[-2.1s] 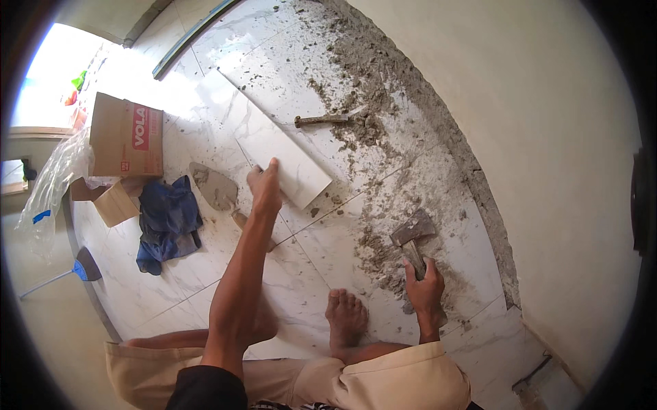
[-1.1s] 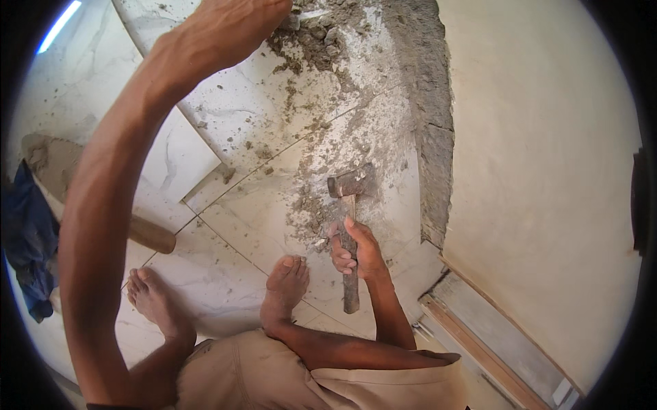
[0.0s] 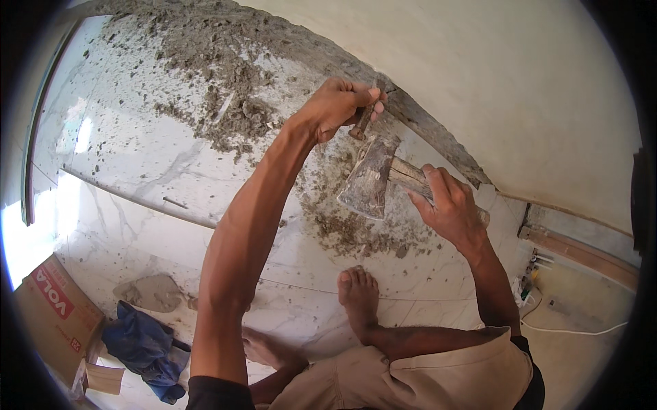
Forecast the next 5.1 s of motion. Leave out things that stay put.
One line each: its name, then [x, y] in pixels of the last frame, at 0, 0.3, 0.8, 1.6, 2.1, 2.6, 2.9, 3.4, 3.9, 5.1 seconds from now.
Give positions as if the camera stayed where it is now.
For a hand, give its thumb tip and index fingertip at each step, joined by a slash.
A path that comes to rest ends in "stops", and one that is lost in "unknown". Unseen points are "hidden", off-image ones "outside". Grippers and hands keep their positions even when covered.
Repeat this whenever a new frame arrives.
hatchet with wooden handle: [395, 179] [384, 185] [377, 170] [349, 257] [373, 167] [374, 190] [381, 161] [376, 183] [379, 186] [399, 196]
metal chisel: [369, 110] [368, 111] [368, 110] [367, 106] [374, 106] [375, 105] [377, 105] [367, 101] [375, 98] [349, 115]
left hand: [379, 92]/[383, 101] [379, 88]/[384, 98] [381, 89]/[385, 100] [380, 87]/[381, 96] [384, 84]/[387, 96] [384, 89]/[385, 98] [387, 88]/[387, 100] [377, 86]/[383, 93] [389, 78]/[387, 84] [367, 95]/[367, 104]
right hand: [411, 194]/[425, 168] [407, 202]/[422, 174] [402, 177]/[421, 171] [372, 238]/[393, 228] [400, 179]/[418, 175] [393, 194]/[414, 184] [399, 180]/[421, 169] [389, 204]/[409, 187] [395, 193]/[421, 180] [408, 215]/[430, 212]

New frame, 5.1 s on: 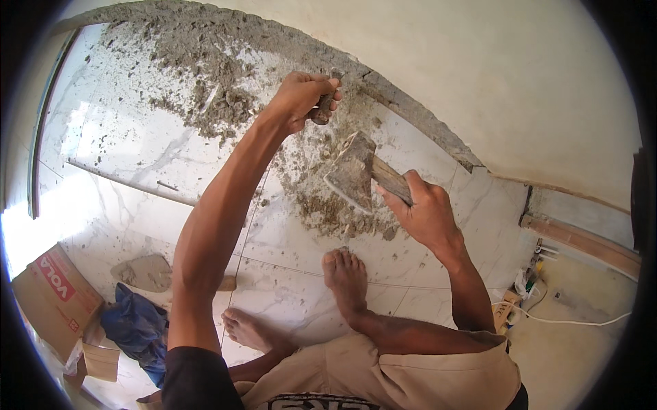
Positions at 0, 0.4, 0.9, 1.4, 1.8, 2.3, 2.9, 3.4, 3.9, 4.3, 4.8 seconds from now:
hatchet with wooden handle: [374, 172] [377, 165] [368, 167] [339, 204] [347, 219] [362, 181] [350, 161] [295, 243] [323, 242] [311, 227] [314, 185]
metal chisel: [326, 100] [343, 93] [341, 101] [349, 99] [350, 97] [328, 104] [324, 82] [322, 81] [323, 79] [306, 80] [305, 74]
left hand: [338, 78]/[341, 88] [356, 70]/[358, 78] [354, 83]/[355, 94] [362, 79]/[364, 85] [363, 79]/[363, 89] [333, 80]/[335, 87] [334, 61]/[340, 67] [331, 60]/[337, 68] [332, 57]/[338, 65] [314, 63]/[321, 70] [312, 55]/[321, 62]
right hand: [383, 191]/[407, 188] [383, 186]/[408, 185] [378, 187]/[403, 182] [364, 203]/[386, 192] [368, 194]/[391, 183] [376, 200]/[399, 185] [364, 177]/[385, 168] [325, 213]/[337, 200] [340, 192]/[358, 182] [332, 221]/[353, 203] [337, 201]/[357, 171]

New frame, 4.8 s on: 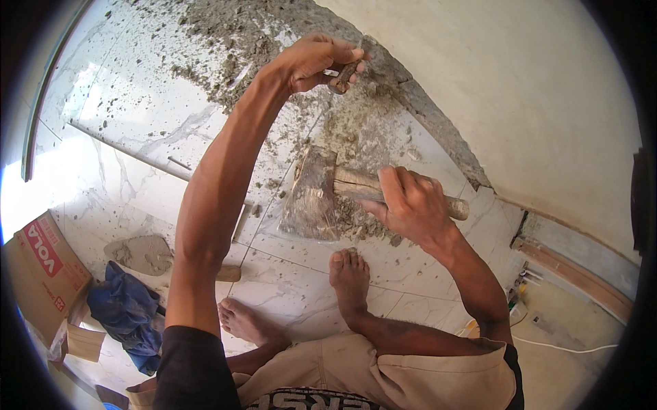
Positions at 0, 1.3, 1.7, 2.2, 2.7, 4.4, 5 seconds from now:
hatchet with wooden handle: [342, 184] [333, 187] [326, 240] [366, 123] [385, 157] [335, 134] [309, 269]
metal chisel: [349, 70] [354, 68] [357, 71] [364, 62] [341, 72] [335, 51] [335, 54]
left hand: [361, 53]/[366, 62] [366, 51]/[367, 58] [373, 53]/[372, 62] [375, 51]/[373, 60] [349, 54]/[351, 65] [348, 30]/[350, 45] [349, 33]/[347, 46]
right hand: [362, 204]/[387, 177] [358, 186]/[381, 187] [369, 193]/[382, 193] [389, 149]/[413, 141] [388, 177]/[410, 169] [360, 158]/[380, 138] [344, 176]/[368, 168]

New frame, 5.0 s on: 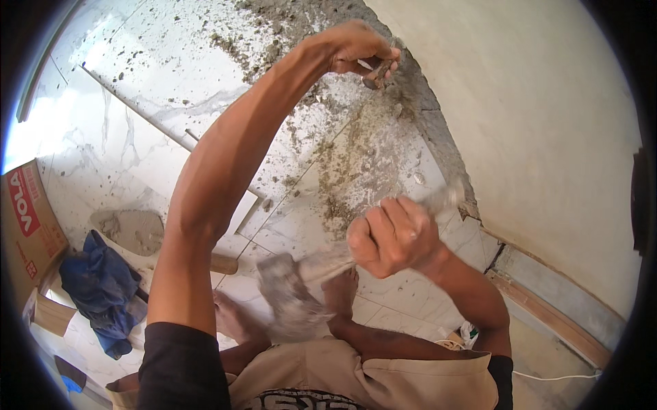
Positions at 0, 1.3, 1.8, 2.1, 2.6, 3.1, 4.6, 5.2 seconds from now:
hatchet with wooden handle: [320, 269] [400, 183] [381, 190] [360, 217] [397, 171] [413, 185] [421, 209] [416, 212]
metal chisel: [383, 68] [403, 98] [406, 102] [406, 103] [412, 102] [408, 112] [428, 139] [429, 143]
left hand: [402, 53]/[396, 64] [421, 88]/[415, 100] [421, 93]/[413, 104] [425, 92]/[417, 105] [423, 89]/[417, 100] [422, 104]/[413, 115] [436, 136]/[428, 148] [440, 136]/[433, 145]
right hand: [371, 185]/[394, 182] [401, 200]/[421, 191] [392, 209]/[411, 195] [382, 218]/[403, 204] [406, 183]/[425, 175] [411, 204]/[431, 191] [419, 227]/[438, 207] [418, 230]/[436, 213]

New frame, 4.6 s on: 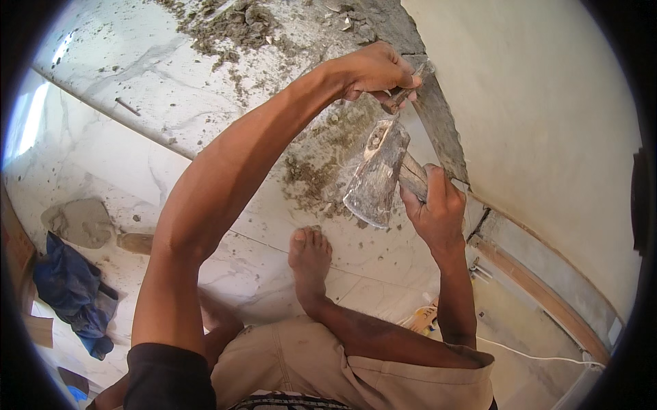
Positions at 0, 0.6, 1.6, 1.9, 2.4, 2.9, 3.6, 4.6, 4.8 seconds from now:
hatchet with wooden handle: [400, 172] [394, 175] [357, 243] [375, 202] [393, 189] [410, 164] [392, 197] [344, 234] [390, 142]
metal chisel: [407, 87] [409, 93] [410, 93] [410, 87] [418, 107] [418, 105] [408, 97] [406, 88] [405, 85]
left hand: [417, 84]/[407, 98] [422, 85]/[414, 96] [429, 82]/[422, 93] [426, 76]/[418, 88] [435, 96]/[426, 110] [432, 99]/[424, 107] [420, 91]/[414, 98] [423, 75]/[412, 89] [420, 74]/[409, 85]
right hand: [398, 193]/[422, 170] [397, 196]/[419, 177] [394, 196]/[416, 193] [394, 200]/[420, 188] [398, 210]/[422, 194] [414, 190]/[431, 188] [398, 208]/[422, 196] [385, 197]/[403, 187] [419, 172]/[424, 174]

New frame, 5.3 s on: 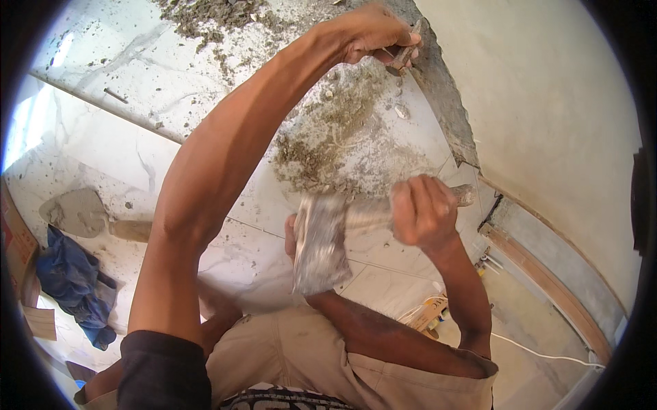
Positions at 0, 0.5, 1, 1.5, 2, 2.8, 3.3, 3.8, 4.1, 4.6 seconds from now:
hatchet with wooden handle: [352, 219] [390, 149] [423, 167] [409, 170] [368, 227] [420, 149] [371, 234] [394, 189] [415, 179] [412, 163]
metal chisel: [406, 51] [378, 49] [421, 90] [423, 92] [422, 90] [429, 92] [425, 89] [423, 95] [431, 100] [433, 100]
left hand: [418, 38]/[416, 51] [388, 52]/[386, 52] [436, 80]/[429, 90] [439, 84]/[429, 90] [440, 81]/[433, 88] [443, 81]/[435, 90] [443, 78]/[435, 86] [441, 87]/[433, 95] [443, 94]/[439, 101] [448, 92]/[441, 100]
right hand: [400, 179]/[409, 180] [398, 171]/[422, 161] [419, 187]/[442, 174] [413, 191]/[437, 177] [409, 193]/[417, 189] [424, 175]/[444, 171] [425, 188]/[430, 193] [412, 196]/[431, 185] [418, 195]/[442, 181] [437, 182]/[443, 183]

